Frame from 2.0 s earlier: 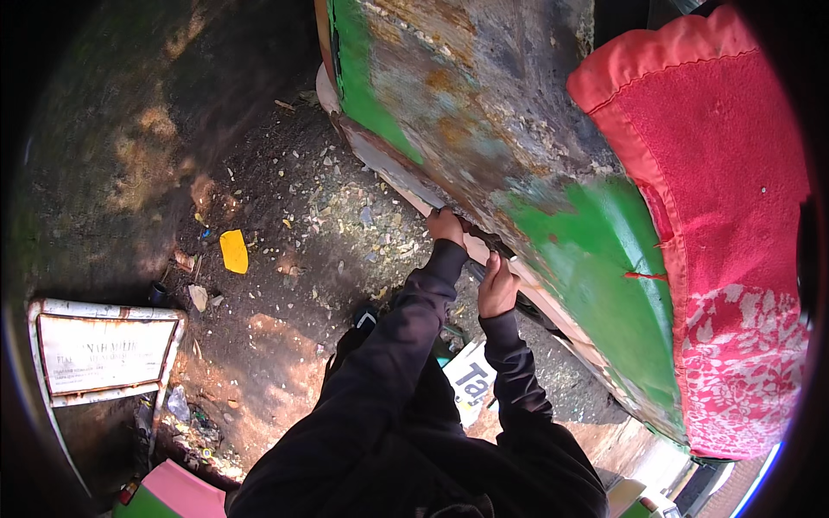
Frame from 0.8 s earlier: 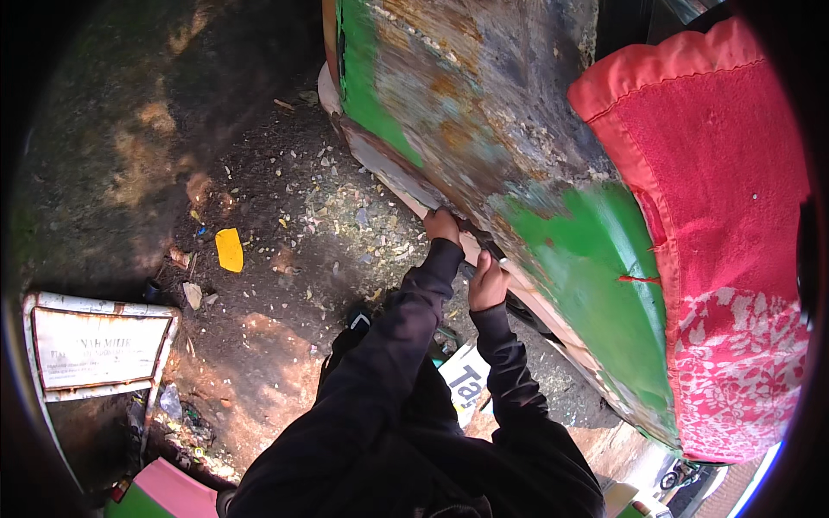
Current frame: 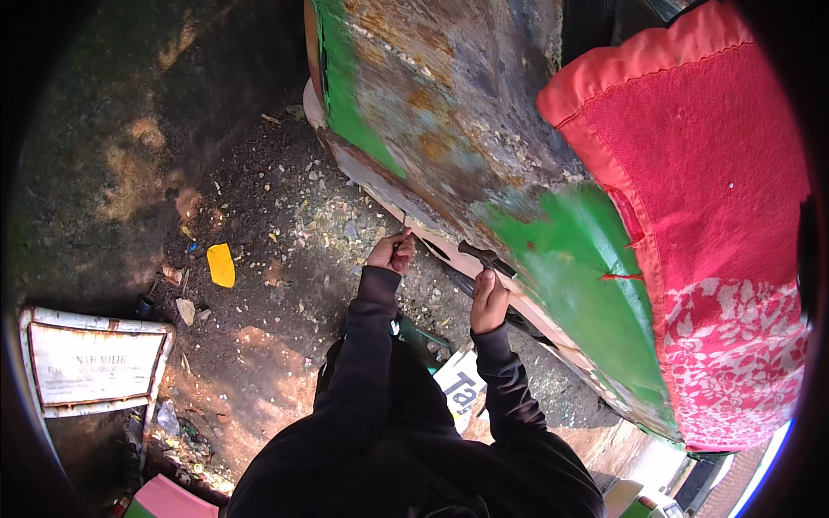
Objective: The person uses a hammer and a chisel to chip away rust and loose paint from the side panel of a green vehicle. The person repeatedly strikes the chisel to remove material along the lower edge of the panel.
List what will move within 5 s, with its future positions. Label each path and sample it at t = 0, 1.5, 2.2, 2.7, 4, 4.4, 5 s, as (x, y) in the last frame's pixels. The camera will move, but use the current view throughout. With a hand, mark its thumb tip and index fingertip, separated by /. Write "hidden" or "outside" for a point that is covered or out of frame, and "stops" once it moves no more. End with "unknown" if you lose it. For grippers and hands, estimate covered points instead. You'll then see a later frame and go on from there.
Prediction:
dark metal hammer: (488, 262) (479, 291) (476, 290) (490, 273) (459, 254) (476, 255) (480, 270)
thin chisel with red handle: (402, 236) (416, 242) (414, 238) (424, 236) (422, 232) (422, 231) (429, 230)
left hand: (404, 233)/(413, 229) (416, 232)/(416, 235) (415, 228)/(413, 229) (418, 224)/(421, 228) (409, 218)/(417, 222) (413, 220)/(415, 225) (420, 218)/(423, 222)
right hand: (489, 271)/(478, 285) (482, 298)/(471, 316) (479, 299)/(466, 314) (485, 280)/(472, 289) (461, 263)/(456, 275) (473, 266)/(466, 280) (479, 280)/(469, 286)

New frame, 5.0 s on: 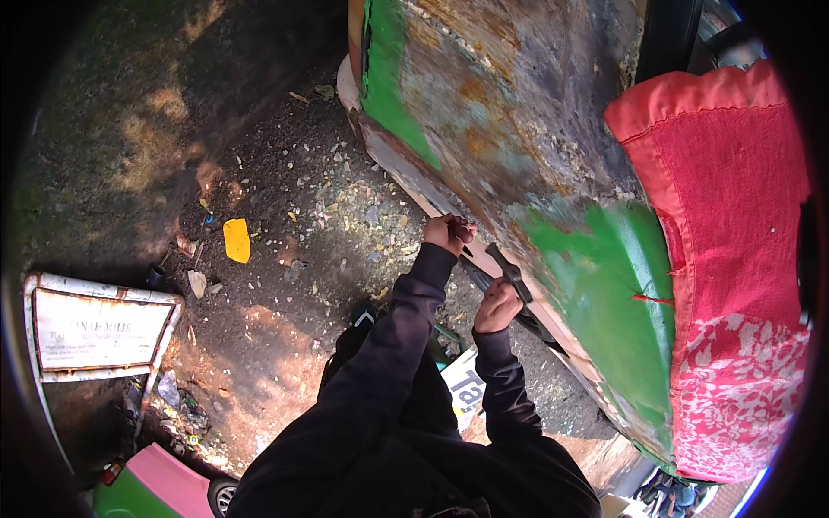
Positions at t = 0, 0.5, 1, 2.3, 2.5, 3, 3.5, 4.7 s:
dark metal hammer: (509, 275) (496, 262) (503, 284) (497, 295) (485, 287) (482, 279) (497, 284) (506, 281)
thin chisel with red handle: (459, 227) (449, 232) (409, 229) (426, 232) (437, 234) (456, 232) (433, 231) (452, 234)
left hand: (451, 214)/(453, 218) (446, 216)/(447, 219) (409, 229)/(417, 219) (429, 226)/(427, 224) (436, 221)/(432, 223) (450, 220)/(448, 228) (436, 229)/(433, 226) (448, 224)/(446, 224)
right hand: (507, 284)/(495, 289) (500, 272)/(491, 281) (506, 293)/(491, 306) (497, 302)/(483, 317) (483, 298)/(477, 305) (477, 286)/(482, 280) (494, 297)/(490, 288) (505, 292)/(495, 298)

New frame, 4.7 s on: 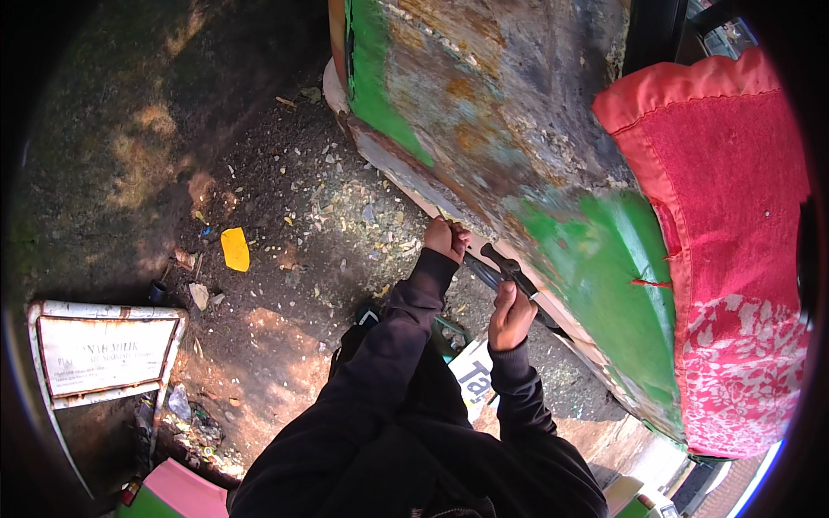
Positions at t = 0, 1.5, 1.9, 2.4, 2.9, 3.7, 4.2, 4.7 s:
dark metal hammer: (509, 272) (502, 240) (512, 248) (531, 275) (489, 265) (495, 313) (487, 309) (498, 288)
thin chisel with red handle: (452, 228) (469, 216) (467, 220) (461, 219) (435, 225) (407, 228) (416, 226) (449, 232)
left hand: (448, 219)/(446, 218) (461, 212)/(462, 213) (458, 209)/(458, 214) (451, 209)/(451, 212) (441, 218)/(437, 221) (398, 229)/(408, 222) (413, 228)/(421, 220) (448, 218)/(452, 228)
right hand: (509, 283)/(499, 290) (503, 257)/(504, 268) (514, 258)/(510, 266) (524, 275)/(504, 286) (491, 275)/(486, 283) (495, 325)/(478, 334) (488, 320)/(473, 333) (498, 299)/(484, 309)

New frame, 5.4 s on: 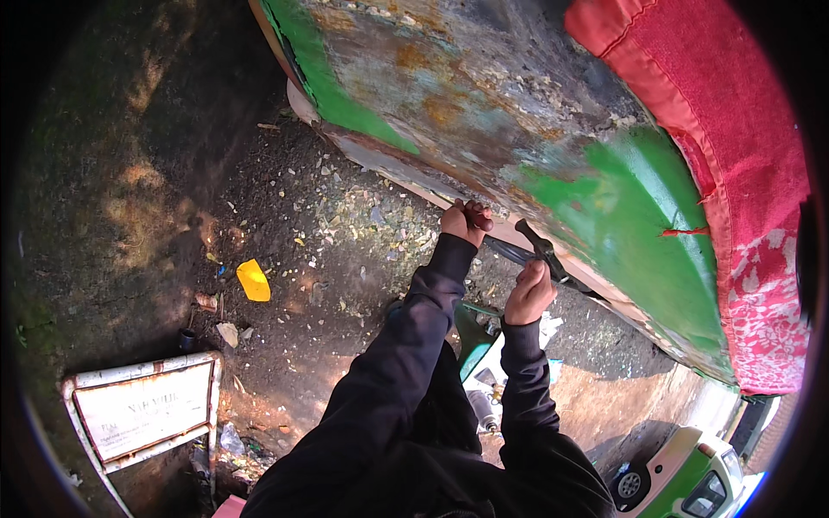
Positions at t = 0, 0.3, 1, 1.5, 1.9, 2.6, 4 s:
dark metal hammer: (541, 251) (523, 250) (532, 260) (529, 289) (546, 280) (545, 265) (546, 266)
thin chisel with red handle: (474, 216) (476, 220) (447, 220) (426, 229) (474, 225) (481, 229) (482, 224)
left hand: (460, 197)/(467, 203) (459, 200)/(468, 207) (447, 209)/(451, 212) (420, 226)/(433, 224) (466, 205)/(472, 216) stops
right hand: (537, 263)/(523, 274) (531, 265)/(520, 274) (527, 272)/(515, 282) (529, 299)/(515, 311) (536, 288)/(517, 295) (541, 274)/(520, 282) (543, 278)/(522, 288)

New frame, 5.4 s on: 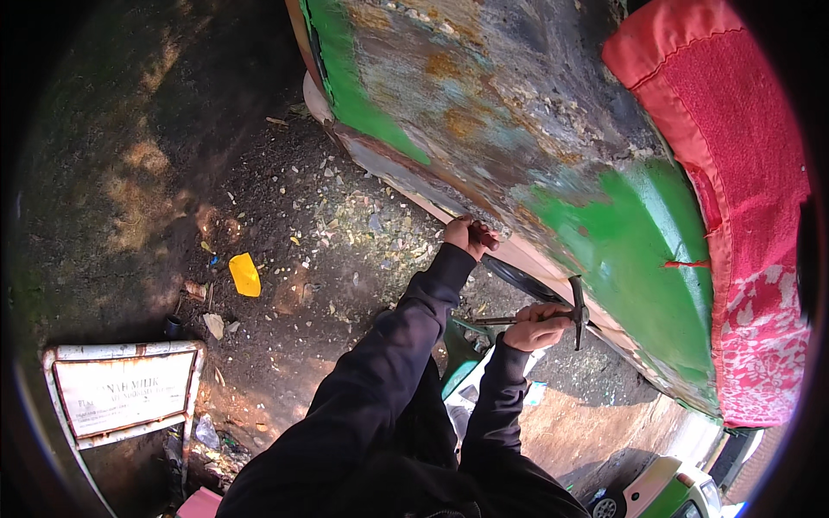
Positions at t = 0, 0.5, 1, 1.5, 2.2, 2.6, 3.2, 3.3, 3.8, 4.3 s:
dark metal hammer: (574, 315) (492, 262) (509, 278) (513, 281) (539, 274) (504, 241) (518, 249) (522, 255) (511, 278) (503, 276)
thin chisel with red handle: (481, 234) (461, 225) (443, 232) (453, 230) (460, 214) (466, 212) (434, 222) (424, 220) (413, 236) (433, 223)
left hand: (466, 212)/(474, 221) (446, 208)/(454, 217) (443, 214)/(443, 224) (449, 209)/(451, 221) (450, 193)/(454, 198) (449, 195)/(451, 199) (438, 206)/(440, 210) (426, 218)/(432, 218) (411, 234)/(421, 228) (439, 220)/(440, 213)
right hand: (570, 320)/(539, 311) (506, 280)/(493, 290) (509, 289)/(490, 303) (511, 290)/(491, 302) (517, 264)/(504, 274) (518, 268)/(502, 277) (516, 261)/(503, 275) (524, 267)/(509, 283) (508, 286)/(494, 303) (502, 285)/(488, 301)

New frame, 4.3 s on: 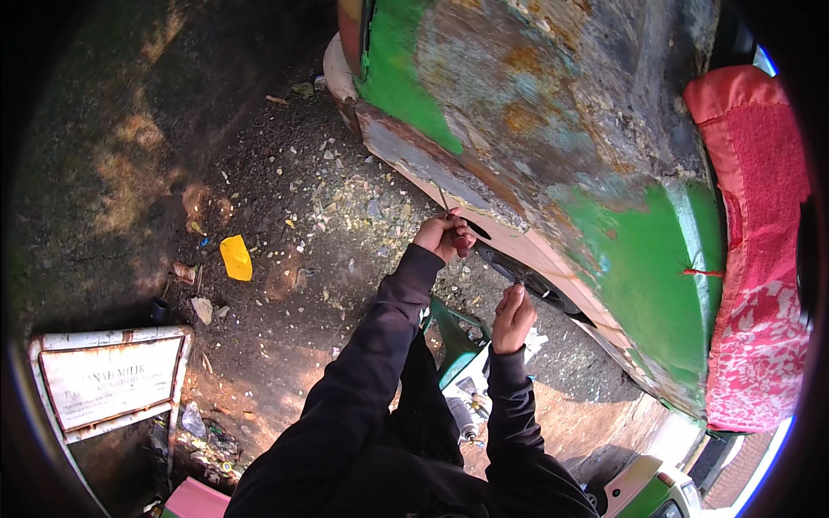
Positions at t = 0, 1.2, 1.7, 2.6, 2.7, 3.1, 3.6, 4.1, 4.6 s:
dark metal hammer: (522, 277) (520, 242) (536, 250) (533, 261) (570, 268) (506, 264) (535, 296) (522, 288) (526, 290)
thin chisel with red handle: (451, 220) (478, 214) (474, 206) (478, 207) (479, 211) (473, 214) (364, 234) (437, 226) (450, 225)
left hand: (457, 217)/(459, 211) (469, 197)/(471, 200) (463, 192)/(464, 195) (465, 190)/(468, 194) (462, 193)/(467, 197) (464, 195)/(464, 197) (372, 229)/(373, 229) (440, 222)/(447, 224) (453, 219)/(454, 220)
right hand: (522, 286)/(506, 301) (526, 258)/(520, 266) (532, 267)/(518, 273) (526, 269)/(518, 275) (564, 280)/(548, 285) (501, 268)/(498, 275) (531, 308)/(519, 320) (521, 302)/(509, 314) (524, 304)/(511, 315)

